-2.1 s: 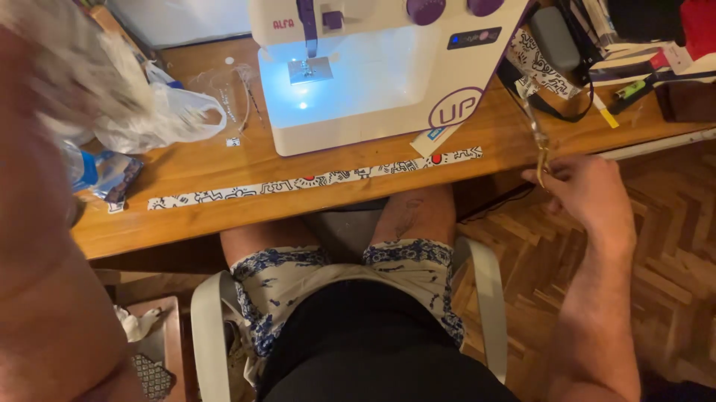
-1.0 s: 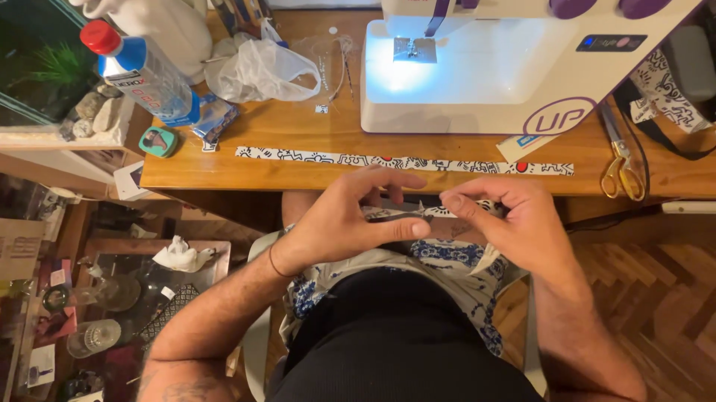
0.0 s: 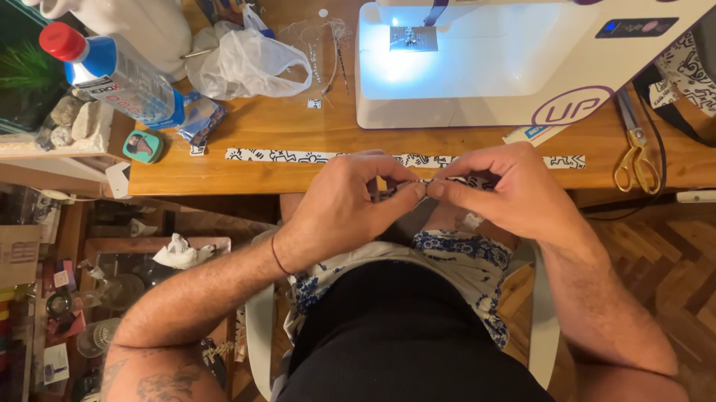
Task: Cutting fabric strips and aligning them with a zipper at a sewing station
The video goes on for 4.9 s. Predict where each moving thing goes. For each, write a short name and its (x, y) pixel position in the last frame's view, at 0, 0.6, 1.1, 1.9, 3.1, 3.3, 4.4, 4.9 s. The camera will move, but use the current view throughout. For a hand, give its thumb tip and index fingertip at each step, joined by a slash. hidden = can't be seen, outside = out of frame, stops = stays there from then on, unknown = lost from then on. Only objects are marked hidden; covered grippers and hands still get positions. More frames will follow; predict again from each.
black-and-white patterned fabric strip: (425, 188) (392, 66) (401, 56) (408, 55) (357, 51) (356, 54) (418, 66) (435, 73)
left hand: (418, 189)/(418, 188) (362, 79)/(353, 92) (393, 100)/(397, 68) (451, 101)/(425, 45) (451, 92)/(421, 47) (446, 93)/(414, 43) (427, 82)/(385, 76) (413, 71)/(416, 78)
right hand: (432, 193)/(429, 185) (416, 74)/(426, 67) (420, 62)/(457, 88) (446, 30)/outside (453, 35)/outside (455, 44)/(466, 4) (450, 57)/(455, 64) (450, 65)/(449, 58)

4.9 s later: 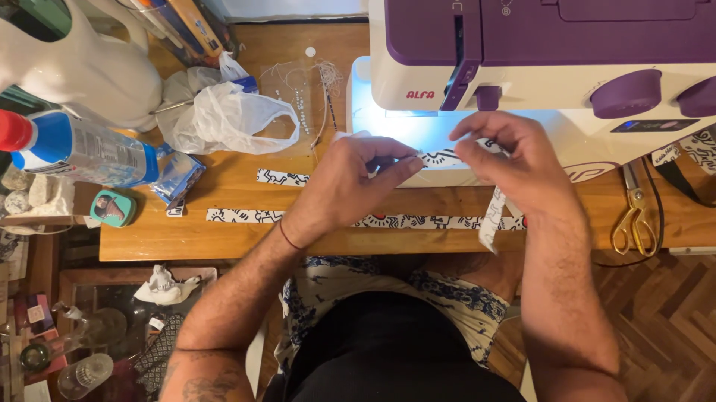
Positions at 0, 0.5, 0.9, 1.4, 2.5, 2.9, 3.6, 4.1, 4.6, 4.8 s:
black-and-white patterned fabric strip: (439, 159) (414, 147) (394, 122) (368, 120) (360, 105) stops
left hand: (416, 163)/(418, 165) (396, 147)/(387, 149) (365, 122)/(340, 111) (452, 204)/(411, 130) (460, 181)/(413, 112) (460, 185)/(412, 114) (453, 199)/(415, 115) (439, 205)/(404, 119) (487, 213)/(434, 110) (489, 207)/(435, 108)
right hand: (456, 148)/(453, 135) (436, 135)/(438, 123) (425, 127)/(443, 136) (447, 124)/(460, 127) (461, 77)/(466, 85) (456, 69)/(463, 77) (449, 112)/(465, 116) (467, 133)/(457, 126) (488, 146)/(477, 126) (529, 134)/(510, 136)

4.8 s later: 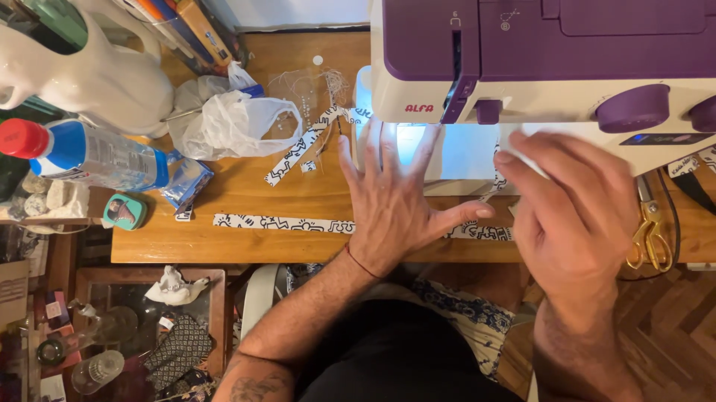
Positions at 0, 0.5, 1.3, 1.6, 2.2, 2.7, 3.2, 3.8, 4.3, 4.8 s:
left hand: (489, 220)/(435, 119) (484, 209)/(437, 122) (480, 204)/(438, 124) (487, 204)/(440, 124) (488, 206)/(439, 121) (490, 195)/(439, 123) (490, 188)/(439, 112) (484, 190)/(438, 124) (490, 183)/(441, 110) (493, 184)/(448, 110)
right hand: (527, 148)/(506, 150) (532, 128)/(483, 102) (517, 159)/(499, 118) (534, 181)/(514, 149) (532, 174)/(516, 139) (524, 171)/(498, 129) (513, 166)/(482, 119) (502, 160)/(481, 122) (503, 160)/(493, 119) (531, 157)/(485, 120)

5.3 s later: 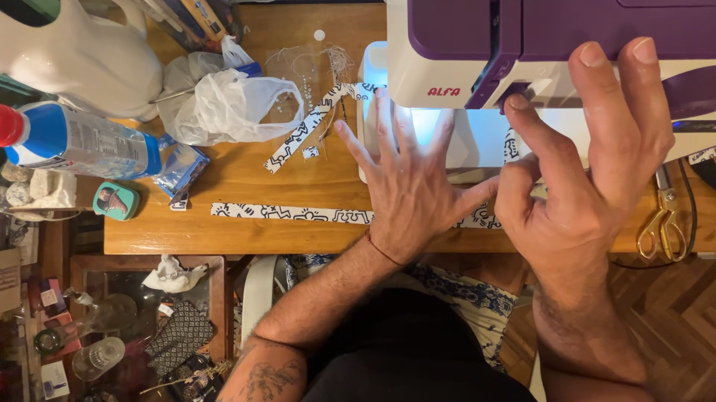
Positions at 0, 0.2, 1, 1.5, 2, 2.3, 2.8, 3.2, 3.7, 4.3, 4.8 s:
left hand: (506, 185)/(454, 105) (507, 188)/(454, 111) (506, 198)/(451, 111) (509, 201)/(454, 107) (509, 194)/(454, 103) (515, 191)/(464, 101) (518, 186)/(466, 99) (522, 188)/(466, 103) (520, 182)/(465, 91) (519, 180)/(460, 106) (517, 161)/(459, 108)
right hand: (556, 144)/(510, 103) (555, 142)/(510, 106) (539, 145)/(544, 92) (541, 180)/(535, 150) (533, 168)/(526, 137) (537, 170)/(528, 141) (537, 184)/(536, 144) (557, 190)/(554, 155) (525, 165)/(512, 115) (508, 170)/(523, 126) (511, 181)/(499, 155)

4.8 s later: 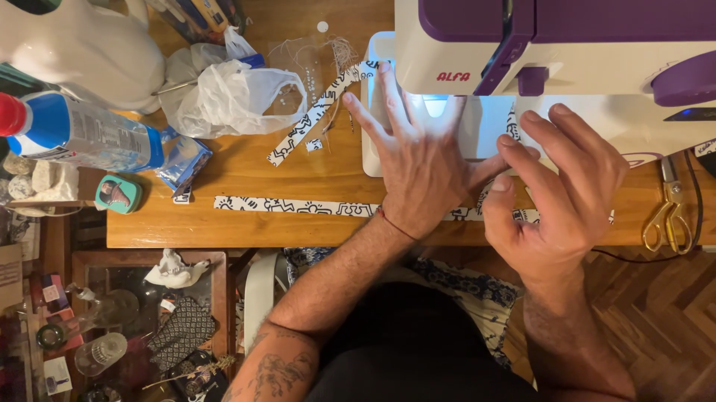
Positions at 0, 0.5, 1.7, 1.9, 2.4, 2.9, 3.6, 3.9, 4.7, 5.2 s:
black-and-white patterned fabric strip: (374, 67) (371, 63) (392, 67) (390, 69) (378, 89) (371, 89) (381, 100) (382, 99) (374, 53) (316, 46)
left hand: (521, 150)/(462, 99) (521, 169)/(473, 81) (388, 55)/(403, 35) (380, 56)/(393, 54) (391, 62)/(401, 40) (375, 52)/(400, 46) (382, 89)/(399, 57) (383, 90)/(395, 53) (374, 61)/(361, 31) (312, 17)/(329, 7)
right hand: (515, 170)/(503, 144) (529, 184)/(518, 158) (572, 228)/(586, 210) (566, 233)/(579, 217) (551, 230)/(562, 214) (502, 170)/(499, 147) (462, 73)/(462, 51) (465, 96)/(467, 78) (454, 108)/(464, 90) (460, 46)/(481, 23)

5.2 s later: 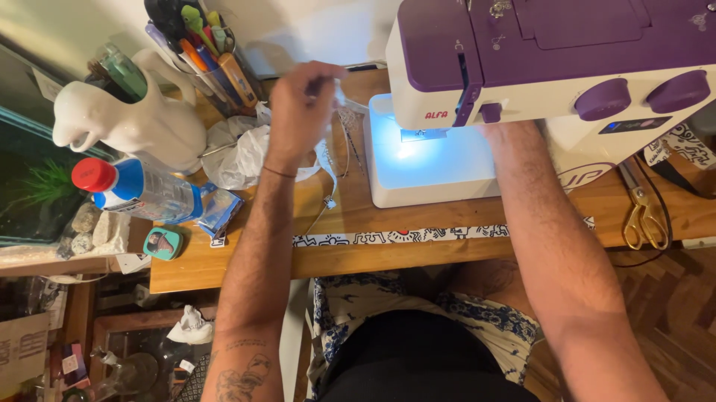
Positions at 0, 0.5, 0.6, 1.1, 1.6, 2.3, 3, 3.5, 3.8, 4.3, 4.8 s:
gold-handled scissors: (639, 201) (639, 201) (639, 201) (638, 208) (548, 211) (383, 216) (381, 209) (382, 206) (402, 197) (416, 180) (432, 196)
black-and-white patterned fabric strip: (335, 100) (324, 103) (311, 91) (322, 117) (321, 134) (339, 152) (348, 162) (349, 165) (344, 169) (350, 194) (357, 195)
left hand: (331, 81)/(343, 72) (306, 88)/(310, 68) (295, 84)/(298, 71) (308, 123)/(307, 106) (325, 151)/(310, 129) (344, 169)/(326, 155) (359, 179)/(337, 165) (355, 178)/(335, 166) (328, 177)/(326, 162) (341, 208)/(327, 176) (347, 192)/(340, 170)
right hand: (445, 89)/(458, 74) (491, 192)/(480, 162) (581, 240)/(567, 233) (637, 240)/(645, 239) (589, 350)/(575, 333) (390, 255)/(391, 267) (380, 246)/(393, 260) (374, 246)/(391, 259) (377, 252)/(381, 230) (374, 216)/(384, 208) (396, 236)/(406, 233)

